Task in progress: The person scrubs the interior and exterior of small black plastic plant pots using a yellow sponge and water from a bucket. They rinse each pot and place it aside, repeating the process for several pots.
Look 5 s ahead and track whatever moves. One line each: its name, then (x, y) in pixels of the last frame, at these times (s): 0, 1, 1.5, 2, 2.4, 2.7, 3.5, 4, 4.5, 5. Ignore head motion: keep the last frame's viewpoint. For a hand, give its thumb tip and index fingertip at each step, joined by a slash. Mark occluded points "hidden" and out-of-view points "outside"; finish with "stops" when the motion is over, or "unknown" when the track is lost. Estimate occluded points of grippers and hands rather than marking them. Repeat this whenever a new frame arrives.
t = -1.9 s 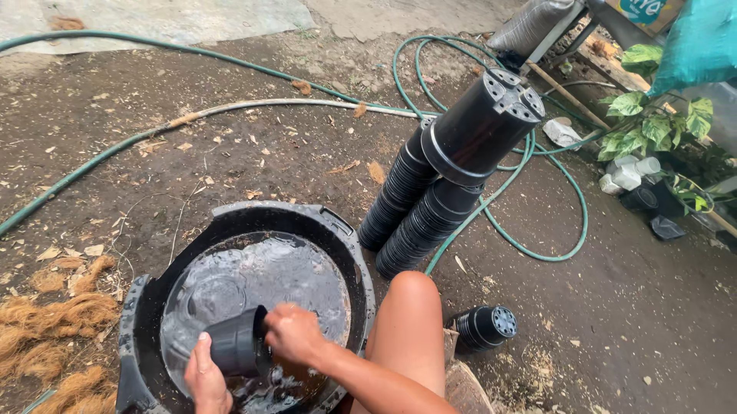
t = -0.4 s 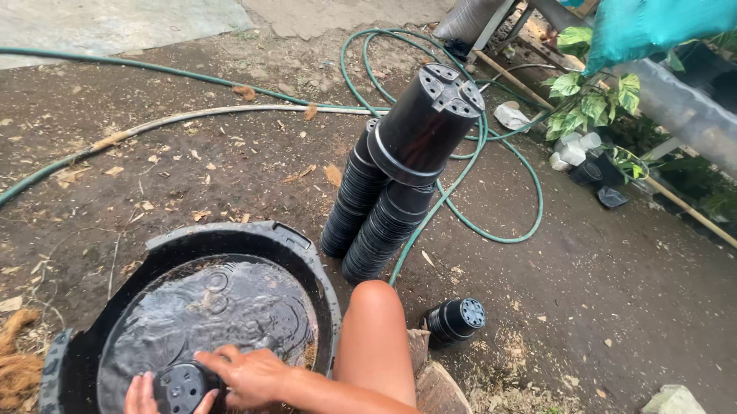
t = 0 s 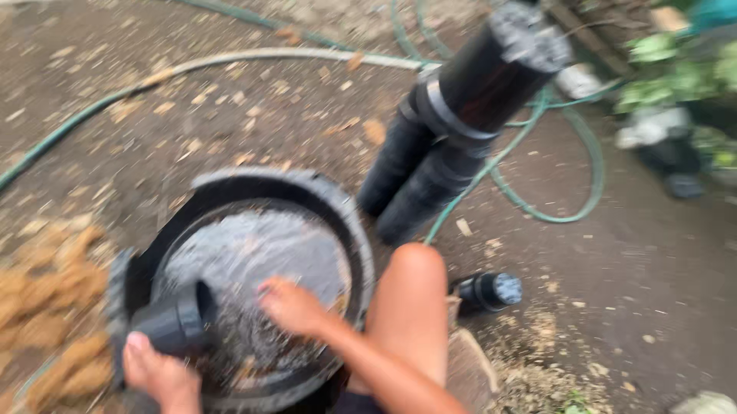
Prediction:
small black plastic pot: (175, 323) (192, 332) (238, 320) (217, 317) (199, 310) (191, 313) (178, 313) (199, 318) (298, 205) (531, 283)
yellow sponge: hidden hidden hidden (179, 298) (228, 313) (233, 304) (261, 279) (235, 313) (332, 222) (533, 305)
left hand: (138, 339)/(146, 324) (122, 338)/(163, 317) (186, 308)/(218, 295) (158, 311)/(200, 292) (154, 316)/(146, 297) (138, 322)/(134, 298) (186, 308)/(110, 302) (234, 324)/(140, 298) (242, 326)/(224, 309) (264, 376)/(251, 373)
right hand: (257, 304)/(254, 292) (279, 268)/(283, 268) (125, 303)/(160, 318) (156, 276)/(179, 296) (218, 323)/(224, 301) (224, 310)/(219, 295) (238, 288)/(244, 269) (223, 347)/(190, 286) (293, 230)/(321, 169) (512, 282)/(559, 282)

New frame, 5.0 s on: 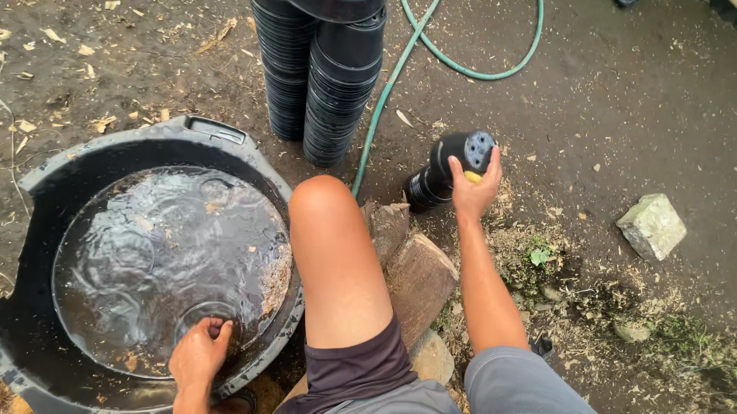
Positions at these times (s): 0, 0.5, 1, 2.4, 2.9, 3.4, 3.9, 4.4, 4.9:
small black plastic pot: (465, 156) (452, 180) (447, 187) stops
small black plastic pot: (207, 324) (208, 321) (203, 309) hidden (174, 243) (98, 314) (102, 331) (150, 313) (149, 305)
yellow sponge: (472, 177) (470, 162) (467, 146) hidden (226, 256) (181, 285) (162, 283) (140, 281) (123, 338)
left hand: (229, 325)/(217, 325) (241, 338)/(223, 329) (199, 307)/(183, 303) (174, 298)/(156, 267) (154, 290)/(160, 291) (111, 329)/(47, 335) (152, 327)/(33, 361) (190, 323)/(98, 321) (193, 320)/(103, 310)
right hand: (448, 160)/(495, 146) (444, 198)/(477, 175) (455, 135)/(490, 118) (207, 284)/(183, 256) (194, 239)/(208, 218) (156, 265)/(148, 274) (230, 304)/(238, 290) (145, 278)/(129, 263) (132, 339)/(117, 341)

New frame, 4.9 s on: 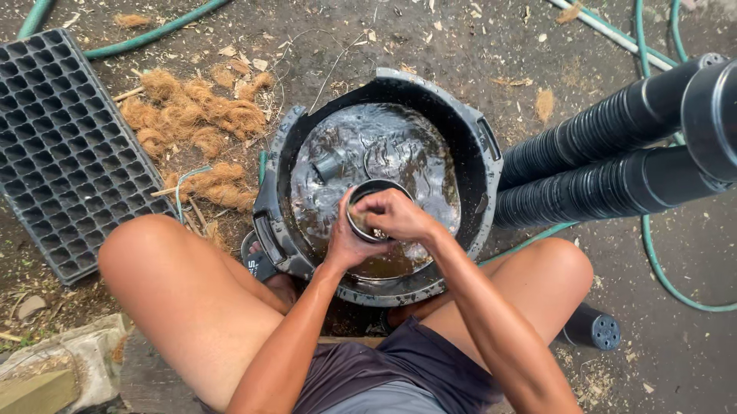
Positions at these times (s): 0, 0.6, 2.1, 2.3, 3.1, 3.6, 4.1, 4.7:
small black plastic pot: (377, 209) (390, 213) (389, 224) (393, 227) (367, 199) (357, 218) (356, 206) (371, 208)
yellow sponge: (359, 215) (391, 195) hidden (397, 232) (403, 199) (370, 208) (324, 204) (379, 186)
left hand: (390, 244)/(351, 187) (396, 247)/(373, 184) (389, 236)/(380, 204) (394, 251)/(378, 203) (358, 217)/(338, 178) (329, 191)/(358, 190) (328, 195)/(347, 198) (341, 189)/(364, 194)
right hand: (365, 221)/(353, 213) (402, 202)/(396, 192) (391, 246)/(388, 246) (408, 234)/(400, 234) (414, 201)/(410, 191) (375, 218)/(374, 207) (336, 214)/(329, 200) (385, 196)/(379, 180)

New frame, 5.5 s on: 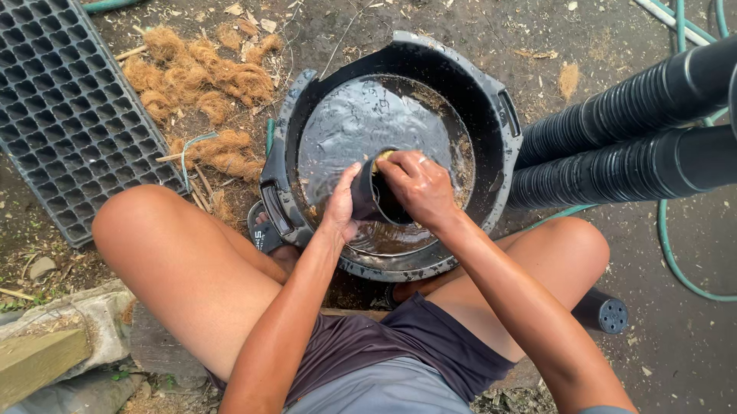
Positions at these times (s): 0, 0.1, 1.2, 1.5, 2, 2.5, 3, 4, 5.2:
small black plastic pot: (381, 189) (381, 189) (374, 196) (378, 192) (373, 188) (369, 189) (358, 198) (366, 197) (344, 198)
yellow sponge: (383, 160) (386, 160) (380, 213) (377, 206) (372, 193) (368, 179) (336, 206) hidden (329, 218)
left hand: (354, 168)/(373, 174) (355, 167)/(373, 172) (350, 169)/(365, 173) (354, 169)/(365, 165) (349, 162)/(365, 161) (341, 161)/(362, 161) (320, 163)/(338, 172) (329, 165)/(348, 169) (318, 165)/(347, 160)
right hand: (392, 176)/(384, 164) (392, 176)/(384, 162) (381, 209)/(375, 203) (386, 204)/(383, 196) (390, 192)/(387, 182) (377, 193)/(374, 177) (344, 205)/(346, 200) (352, 193)/(350, 188) (338, 216)/(331, 210)

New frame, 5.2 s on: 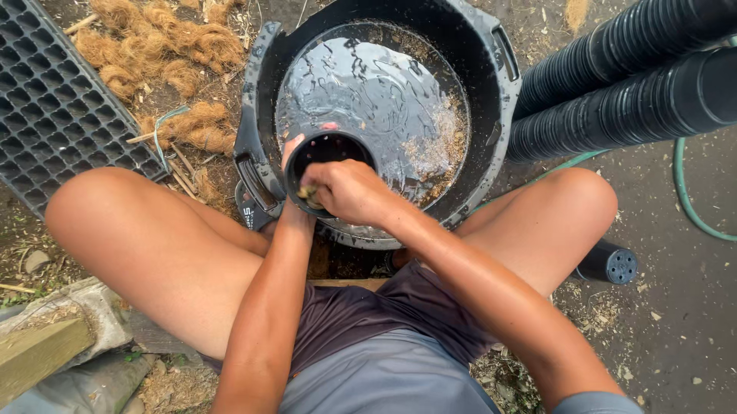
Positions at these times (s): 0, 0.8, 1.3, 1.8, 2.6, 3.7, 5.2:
small black plastic pot: (329, 171) (339, 157) (352, 167) (354, 127) (354, 135) (365, 152) (340, 154)
yellow sponge: (310, 194) (385, 165) hidden hidden (373, 146) hidden (325, 183)
left hand: (298, 137)/(328, 128) (301, 131)/(326, 134) (323, 153)/(327, 163) (324, 126)/(329, 127) (319, 111)/(351, 113) (332, 127)/(362, 134) (305, 128)/(336, 131)
right hand: (318, 192)/(311, 186) (362, 164)/(381, 154) (379, 179)/(381, 156) (381, 156)/(383, 105) (366, 153)/(376, 142) (362, 169)/(364, 166) (337, 180)/(331, 180)

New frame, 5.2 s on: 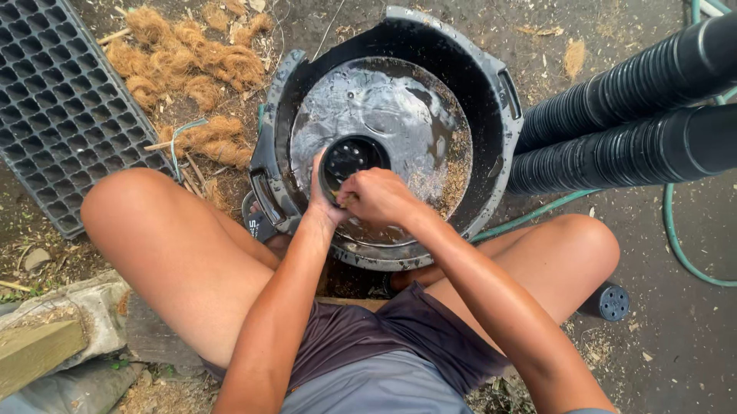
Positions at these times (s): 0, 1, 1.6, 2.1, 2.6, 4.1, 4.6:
small black plastic pot: (354, 170) (342, 163) (335, 154) (335, 142) (353, 171) (358, 170) (349, 178)
yellow sponge: (339, 197) (336, 192) (360, 167) (379, 147) hidden (398, 159) (348, 202)
left hand: (322, 144)/(351, 149) (309, 139)/(339, 139) (324, 132)/(316, 136) (289, 129)/(325, 132) (319, 146)/(343, 152) (327, 140)/(345, 153) (322, 149)/(333, 151)
right hand: (351, 195)/(345, 195) (342, 196)/(332, 192) (364, 207)/(358, 207) (381, 152)/(378, 132) (362, 180)/(358, 174) (403, 169)/(395, 159) (356, 201)/(350, 196)

